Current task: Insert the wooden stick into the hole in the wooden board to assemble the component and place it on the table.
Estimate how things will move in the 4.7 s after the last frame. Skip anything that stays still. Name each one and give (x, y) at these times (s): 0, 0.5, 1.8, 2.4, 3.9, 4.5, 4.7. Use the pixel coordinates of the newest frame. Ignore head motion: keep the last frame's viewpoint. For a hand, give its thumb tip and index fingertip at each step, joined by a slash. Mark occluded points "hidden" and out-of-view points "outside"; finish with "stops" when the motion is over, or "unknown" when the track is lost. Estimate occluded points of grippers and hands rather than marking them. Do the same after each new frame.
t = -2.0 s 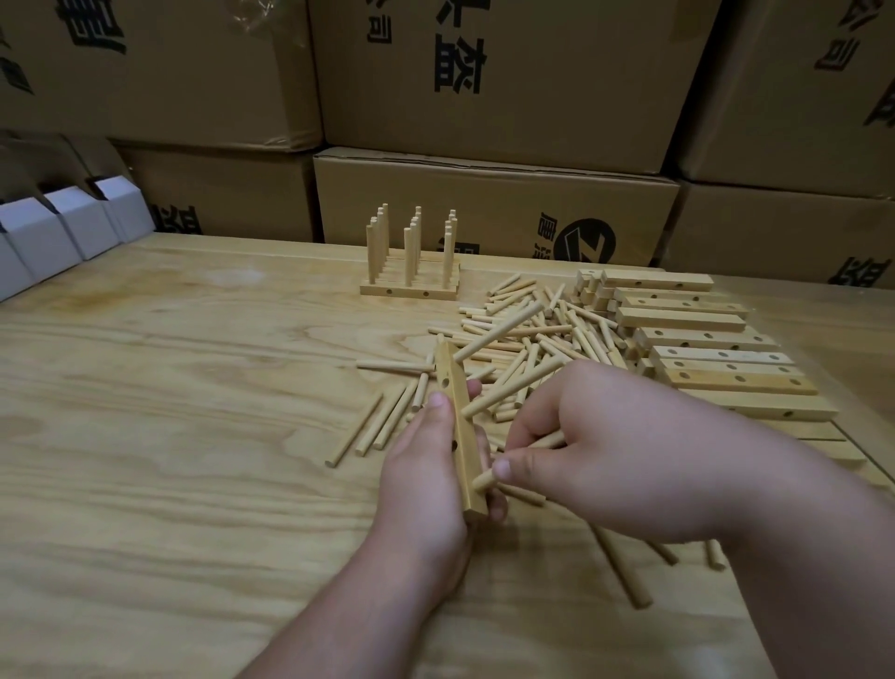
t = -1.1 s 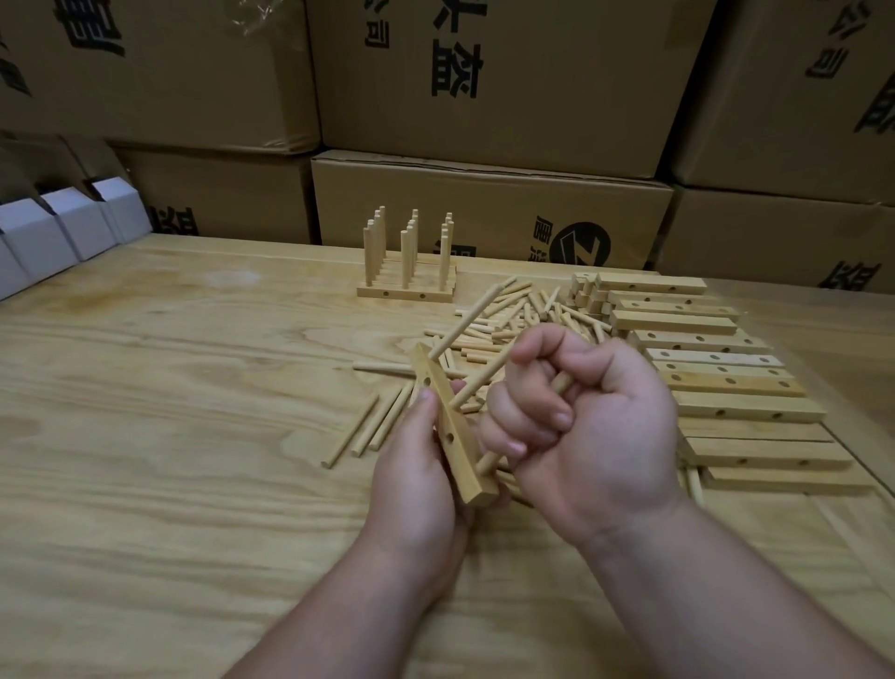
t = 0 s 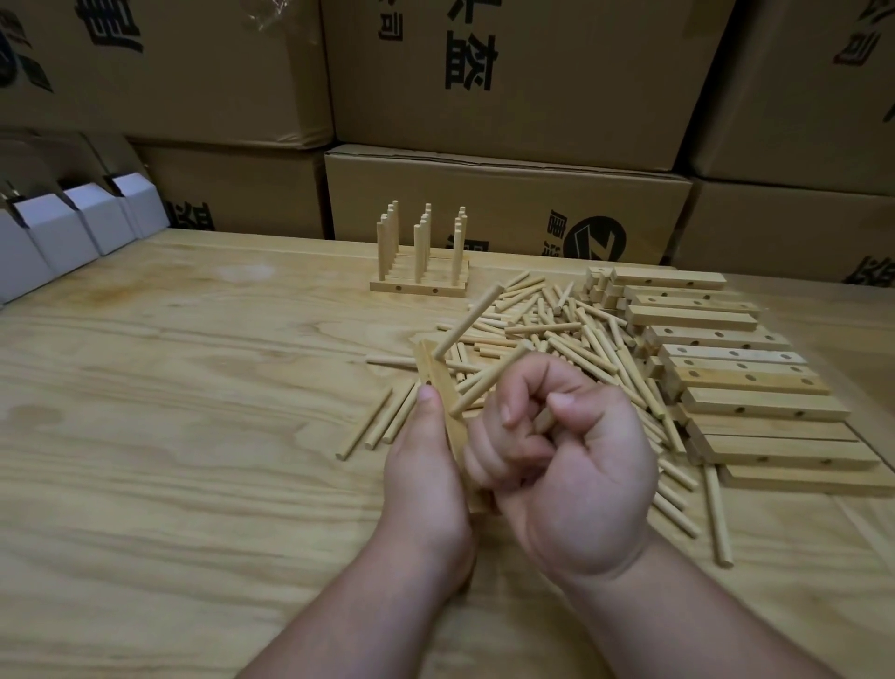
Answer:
wooden board with holes: (450, 424) (423, 439) (419, 411) (408, 274) (412, 294) stops
wooden stick: (543, 421) (508, 447) (496, 375) (499, 259) (456, 265) stops
left hand: (427, 387)/(480, 417) (368, 382)/(451, 401) (381, 360)/(423, 358) (474, 374)/(472, 352) (493, 397)/(514, 403) (488, 398)/(532, 388) (486, 393)/(533, 398)
right hand: (547, 407)/(512, 421) (550, 402)/(533, 422) (426, 437)/(444, 440) (462, 307)/(466, 305) (454, 278)/(461, 288) (577, 363)/(576, 378) (643, 350)/(638, 349)

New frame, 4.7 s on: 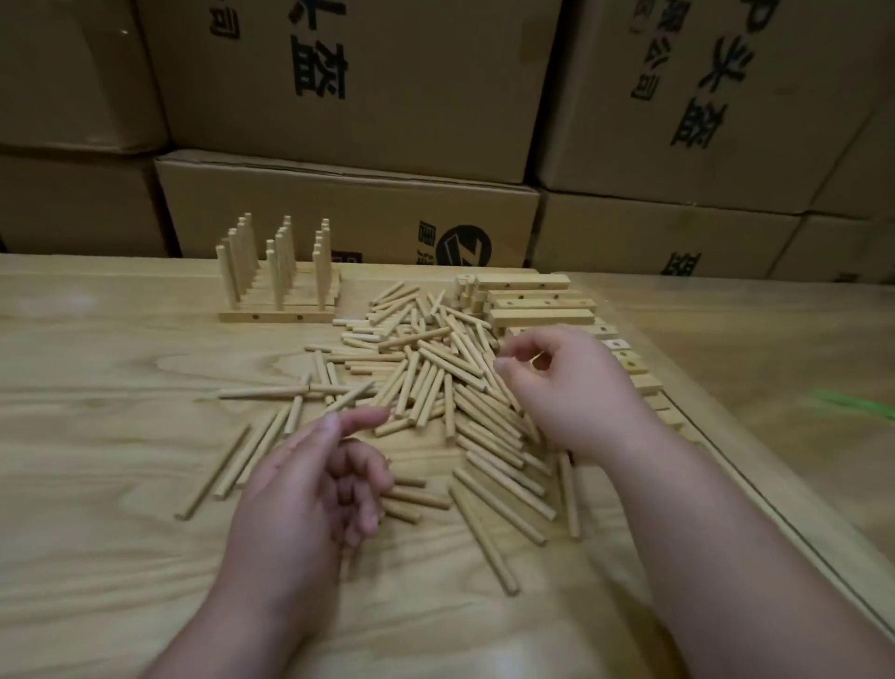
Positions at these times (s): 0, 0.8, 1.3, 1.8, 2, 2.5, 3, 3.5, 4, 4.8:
wooden board with holes: (666, 417) (666, 417) (666, 417) (578, 435) (577, 435) (570, 434) (454, 430) (381, 472) (388, 471) (414, 505)
wooden stick: (499, 505) (499, 505) (499, 505) (499, 505) (499, 505) (499, 505) (499, 505) (499, 505) (501, 492) (487, 365)
wooden stick: (510, 486) (510, 486) (510, 486) (510, 486) (510, 486) (510, 486) (510, 486) (510, 486) (517, 483) (499, 372)
left hand: (337, 422)/(389, 419) (344, 427)/(381, 427) (344, 429)/(380, 427) (343, 427)/(379, 428) (343, 429)/(379, 428) (344, 428)/(382, 425) (493, 469)/(444, 411) (393, 432)/(400, 401) (376, 432)/(412, 424) (406, 429)/(435, 419)
right hand: (497, 355)/(493, 354) (558, 468)/(528, 430) (568, 430)/(565, 423) (588, 437)/(579, 425) (582, 442)/(575, 426) (577, 448)/(568, 430) (433, 416)/(455, 398) (474, 499)/(507, 470) (474, 488)/(509, 478) (470, 333)/(457, 363)

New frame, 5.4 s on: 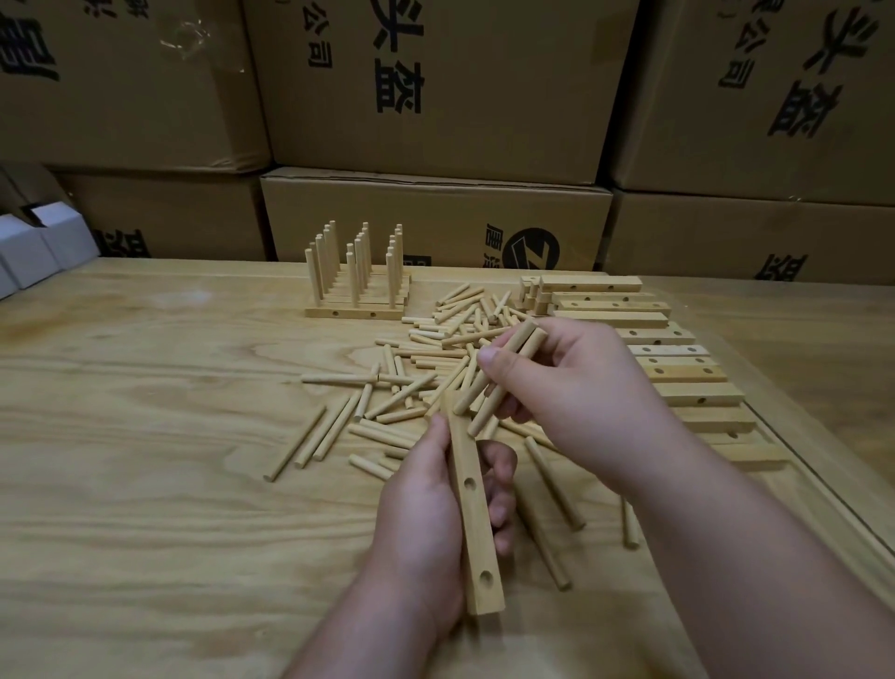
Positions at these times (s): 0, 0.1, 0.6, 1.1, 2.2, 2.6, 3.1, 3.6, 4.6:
wooden board with holes: (471, 501) (472, 500) (468, 505) (476, 516) (466, 498) (454, 491) (452, 495) (444, 493) (436, 481)
wooden stick: (494, 367) (491, 367) (487, 386) (493, 394) (455, 376) (438, 375) (432, 381) (425, 385) (396, 371)
wooden stick: (508, 382) (505, 383) (512, 397) (508, 443) (488, 399) (475, 415) (462, 432) (457, 431) (437, 411)
left hand: (448, 408)/(514, 451) (450, 409)/(505, 457) (490, 430)/(494, 425) (488, 452)/(486, 440) (464, 423)/(465, 414) (408, 405)/(452, 403) (408, 411)/(465, 433) (402, 416)/(460, 439) (392, 411)/(419, 415)
right hand: (482, 352)/(482, 364) (478, 354)/(481, 362) (472, 382)/(475, 391) (479, 381)/(489, 399) (492, 336)/(463, 402) (488, 332)/(468, 410) (462, 376)/(447, 449) (446, 378)/(441, 457) (512, 388)/(534, 429)

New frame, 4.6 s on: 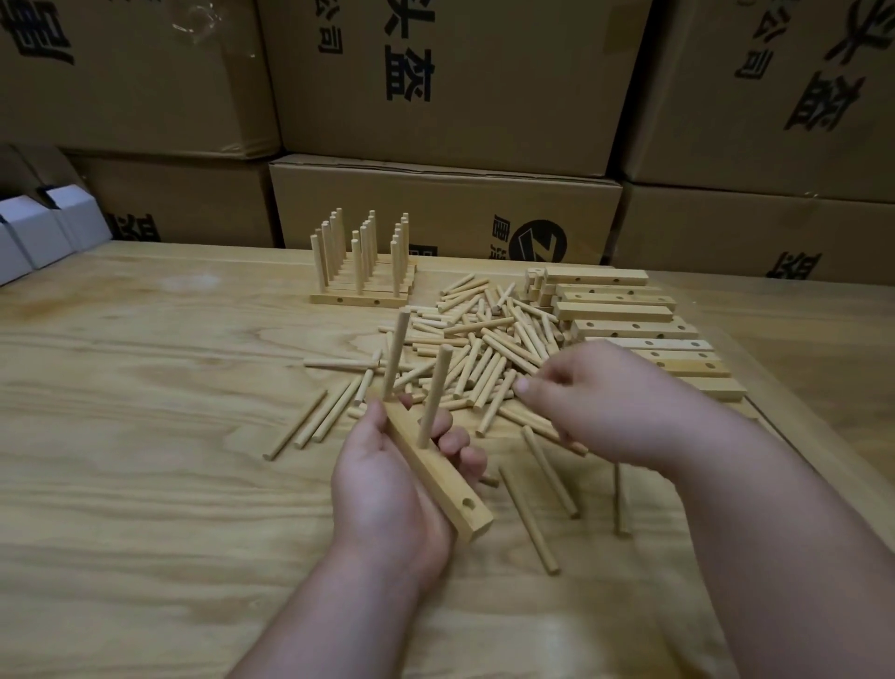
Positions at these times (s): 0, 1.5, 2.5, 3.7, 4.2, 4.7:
wooden board with holes: (431, 465) (403, 460) (404, 464) (407, 454) (394, 421) (371, 400)
wooden stick: (394, 356) (388, 353) (387, 355) (384, 339) (343, 338) (331, 324)
wooden stick: (434, 396) (420, 395) (418, 400) (420, 396) (400, 352) (388, 338)
wooden stick: (551, 472) (467, 464) (453, 451) (461, 467) (471, 370) (455, 356)
left hand: (389, 394)/(416, 399) (362, 394)/(393, 389) (368, 404)/(420, 391) (375, 387)/(409, 381) (344, 388)/(391, 373) (338, 378)/(349, 358)
right hand: (509, 376)/(531, 417) (486, 457)/(494, 447) (449, 407)/(423, 509) (470, 411)/(428, 468) (474, 472)/(415, 450) (415, 450)/(413, 426)

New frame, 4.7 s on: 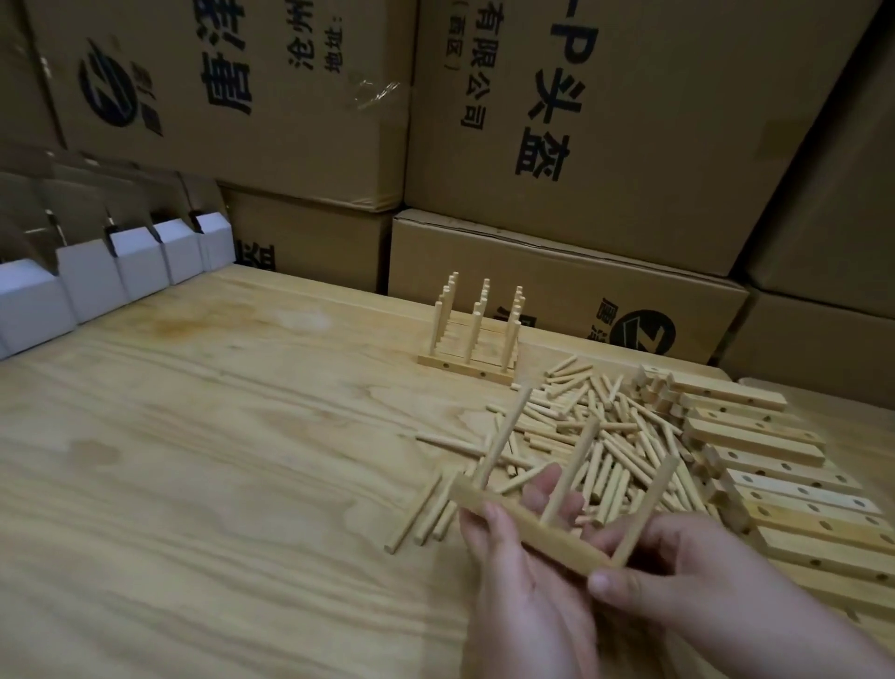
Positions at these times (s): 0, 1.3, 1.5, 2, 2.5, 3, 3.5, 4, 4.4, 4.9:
wooden board with holes: (531, 528) (462, 379) stops
wooden stick: (502, 437) (434, 344) (434, 337) stops
wooden stick: (569, 470) (473, 350) (471, 344) stops
wooden stick: (645, 508) (514, 359) (513, 355) stops
left hand: (490, 490)/(496, 463) (543, 497)/(569, 475) (549, 496)/(561, 478) (549, 504)/(562, 490) (556, 505)/(579, 487) (566, 512)/(596, 487) (581, 531)/(616, 516) (602, 541)/(642, 536) (606, 543)/(643, 538) (606, 542)/(646, 543)
right hand: (576, 599)/(567, 563) (497, 390)/(505, 382) (494, 386)/(506, 383) (490, 383)/(503, 379) (491, 378)/(503, 380) (510, 365)/(510, 361) (868, 496)/(828, 476) (858, 621)/(837, 628) (821, 654)/(828, 654) (808, 652)/(819, 637)

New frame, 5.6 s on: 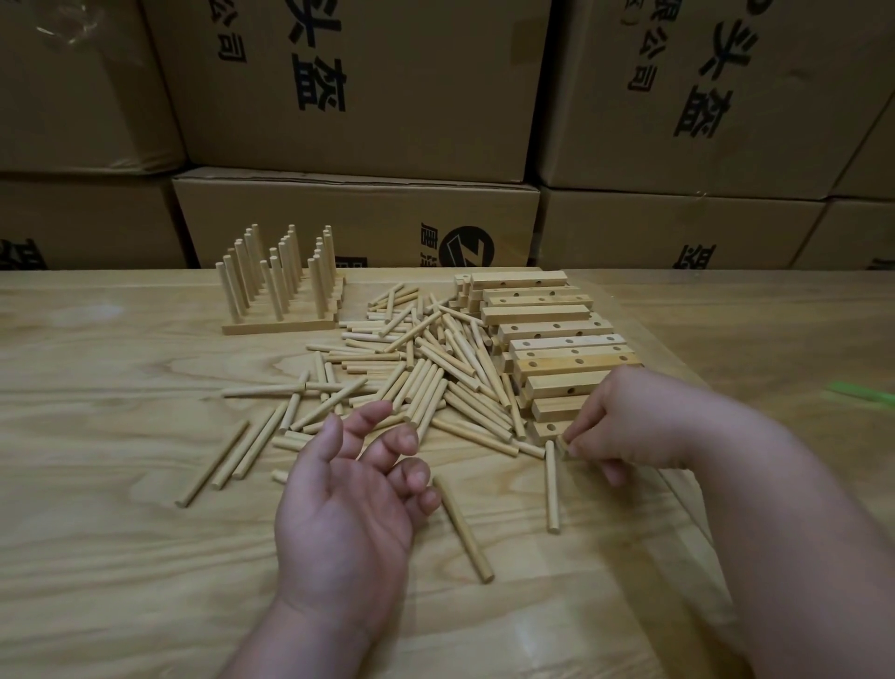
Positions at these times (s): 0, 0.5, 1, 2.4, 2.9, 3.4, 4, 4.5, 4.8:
wooden board with holes: (576, 447) (572, 451) (429, 417) (389, 478) (404, 503) (407, 533) (390, 520) (347, 509) (353, 505)
wooden stick: (551, 486) (551, 486) (551, 486) (451, 377) (457, 387) (441, 416) (419, 394) (324, 381) (340, 380)
wooden stick: (463, 528) (463, 528) (463, 528) (463, 528) (463, 528) (463, 528) (463, 528) (475, 526) (401, 400)
left hand: (341, 419)/(394, 410) (343, 418)/(393, 409) (487, 449)/(458, 398) (389, 433)/(439, 416) (396, 423)/(427, 428) (392, 424)/(446, 498) (368, 416)/(427, 450) (316, 423)/(347, 428) (325, 423)/(359, 424)
right hand: (571, 446)/(565, 457) (572, 471)/(572, 451) (426, 392)/(429, 362) (460, 377)/(436, 375) (463, 386)/(445, 393) (413, 422)/(413, 426) (383, 399)/(401, 305) (444, 482)/(464, 492) (425, 371)/(427, 339)

